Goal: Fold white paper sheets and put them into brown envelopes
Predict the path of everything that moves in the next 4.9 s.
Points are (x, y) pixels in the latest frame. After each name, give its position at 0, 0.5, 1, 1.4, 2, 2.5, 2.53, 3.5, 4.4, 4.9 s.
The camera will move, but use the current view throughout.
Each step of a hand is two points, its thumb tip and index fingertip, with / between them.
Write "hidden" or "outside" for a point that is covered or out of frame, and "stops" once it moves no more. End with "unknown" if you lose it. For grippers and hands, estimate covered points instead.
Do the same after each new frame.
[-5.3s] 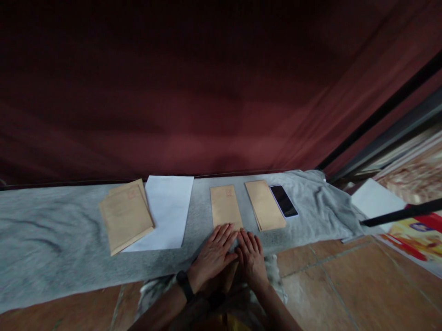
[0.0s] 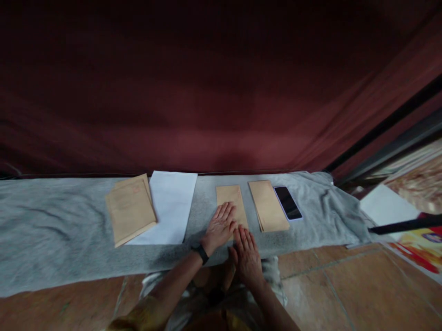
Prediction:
brown envelope: (231, 202) (231, 202) (231, 202) (229, 212) (216, 210) (225, 216) (226, 216) (227, 210) stops
left hand: (235, 223)/(236, 208) (233, 242)/(237, 225) (233, 256)/(235, 237) (230, 244)/(235, 230) (221, 230)/(221, 229) (232, 247)/(235, 252) (233, 246)/(236, 247) (243, 208)/(240, 195) (227, 239)/(224, 222) (220, 234)/(214, 216)
right hand: (233, 249)/(235, 231) (235, 250)/(236, 232) (242, 240)/(245, 225) (247, 232)/(247, 220) (240, 234)/(238, 223) (242, 234)/(240, 224) (243, 234)/(240, 224) (242, 249)/(238, 233) (237, 251)/(237, 235) (236, 247)/(236, 232)

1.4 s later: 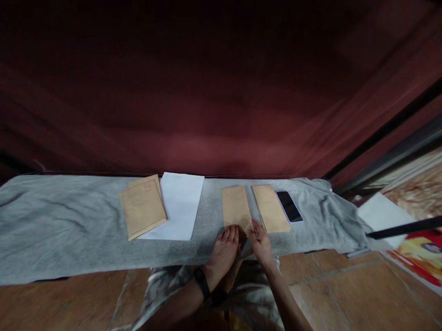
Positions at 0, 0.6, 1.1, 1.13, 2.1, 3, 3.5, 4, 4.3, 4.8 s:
brown envelope: (236, 209) (225, 206) (231, 214) (232, 214) (231, 211) (231, 211) (232, 213) (254, 203) (271, 205) (270, 207)
left hand: (235, 243)/(239, 230) (228, 227)/(227, 227) (238, 243)/(240, 249) (238, 243)/(241, 245) (247, 209)/(244, 197) (232, 238)/(229, 222) (225, 232)/(219, 215) (232, 228)/(232, 226) (230, 234)/(230, 231) (228, 236)/(229, 232)
right hand: (251, 231)/(251, 220) (245, 232)/(243, 223) (246, 234)/(243, 224) (247, 234)/(244, 224) (245, 248)/(242, 232) (241, 249)/(241, 234) (240, 246)/(240, 231) (265, 225)/(265, 235) (275, 223)/(277, 232) (276, 222)/(275, 232)

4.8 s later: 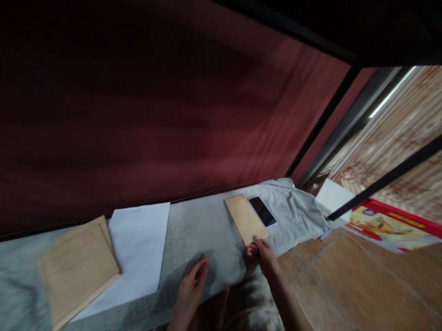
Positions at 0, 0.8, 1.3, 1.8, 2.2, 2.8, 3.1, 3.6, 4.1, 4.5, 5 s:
white paper sheet: (135, 253) (135, 253) (136, 248) (163, 252) (198, 243) (202, 241) (201, 238) stops
left hand: (206, 268)/(208, 262) (162, 278)/(154, 269) (149, 284)/(154, 274) (190, 274)/(195, 263) (224, 280)/(222, 267) (204, 275)/(197, 257) (202, 272)/(201, 253) (200, 261)/(196, 243) (202, 260)/(197, 242) (193, 266)/(186, 249) (202, 274)/(202, 251)
right hand: (252, 234)/(255, 244) (245, 248)/(243, 253) (224, 263)/(219, 263) (219, 257)/(215, 255) (222, 251)/(221, 251) (228, 245)/(229, 232) (208, 252)/(206, 236) (211, 251)/(212, 235) (214, 252)/(215, 234) (221, 250)/(225, 233) (207, 265)/(207, 246)

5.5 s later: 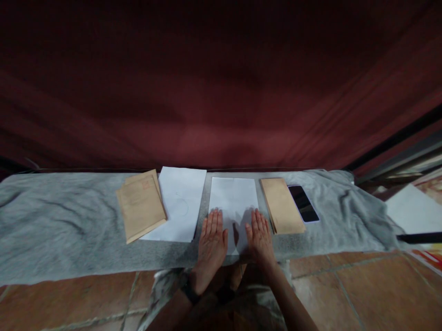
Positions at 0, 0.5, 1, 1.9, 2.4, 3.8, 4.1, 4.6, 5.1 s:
white paper sheet: (233, 211) (233, 211) (233, 211) (233, 211) (233, 211) (234, 216) (233, 219) (237, 233) (236, 217)
left hand: (223, 231)/(221, 213) (232, 197)/(232, 186) (228, 191)/(223, 181) (228, 191)/(224, 180) (231, 202)/(229, 191) (206, 252)/(218, 239) (207, 253)/(216, 249) (210, 266)/(219, 267) (211, 231)/(208, 218)
right hand: (247, 227)/(252, 212) (234, 194)/(234, 185) (242, 188)/(246, 179) (244, 204)/(249, 193) (241, 225)/(243, 210) (261, 249)/(257, 234) (271, 249)/(262, 235) (265, 241)/(269, 222) (262, 226)/(260, 226)

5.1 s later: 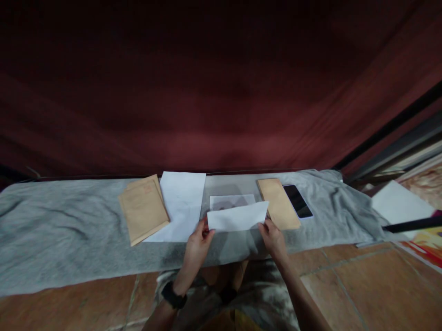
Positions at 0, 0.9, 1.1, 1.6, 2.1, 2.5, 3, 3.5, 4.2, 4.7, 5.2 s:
left hand: (213, 230)/(210, 218) (234, 227)/(237, 210) (231, 222)/(231, 207) (224, 216)/(216, 203) (223, 217)/(217, 203) (236, 233)/(235, 217) (225, 230)/(219, 215) (231, 219)/(234, 205) (224, 214)/(218, 201) (224, 214)/(218, 201) (222, 223)/(215, 210)
right hand: (261, 224)/(259, 224) (238, 221)/(237, 208) (233, 218)/(233, 206) (243, 212)/(250, 200) (235, 226)/(236, 211) (237, 227)/(236, 213) (248, 226)/(254, 212) (234, 214)/(232, 205) (242, 210)/(250, 199) (236, 233)/(238, 217) (243, 237)/(251, 221)

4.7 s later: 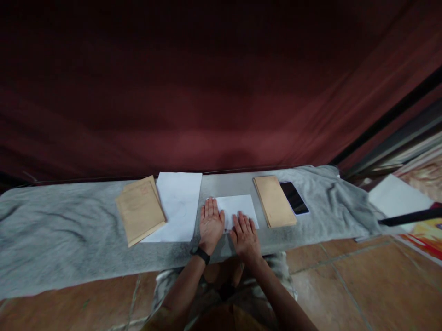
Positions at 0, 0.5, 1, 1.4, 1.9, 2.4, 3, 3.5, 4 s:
left hand: (221, 213)/(215, 200) (218, 222)/(211, 209) (214, 219)/(209, 208) (224, 224)/(224, 214) (223, 223)/(214, 211) (211, 225)/(210, 207) (220, 226)/(222, 212) (226, 230)/(224, 214) (233, 220)/(229, 206)
right hand: (233, 231)/(235, 215) (240, 234)/(247, 218) (240, 234)/(247, 218) (235, 234)/(235, 214) (250, 212)/(242, 211) (255, 226)/(257, 215) (249, 226)/(249, 215) (238, 229)/(242, 214) (241, 229)/(246, 214)

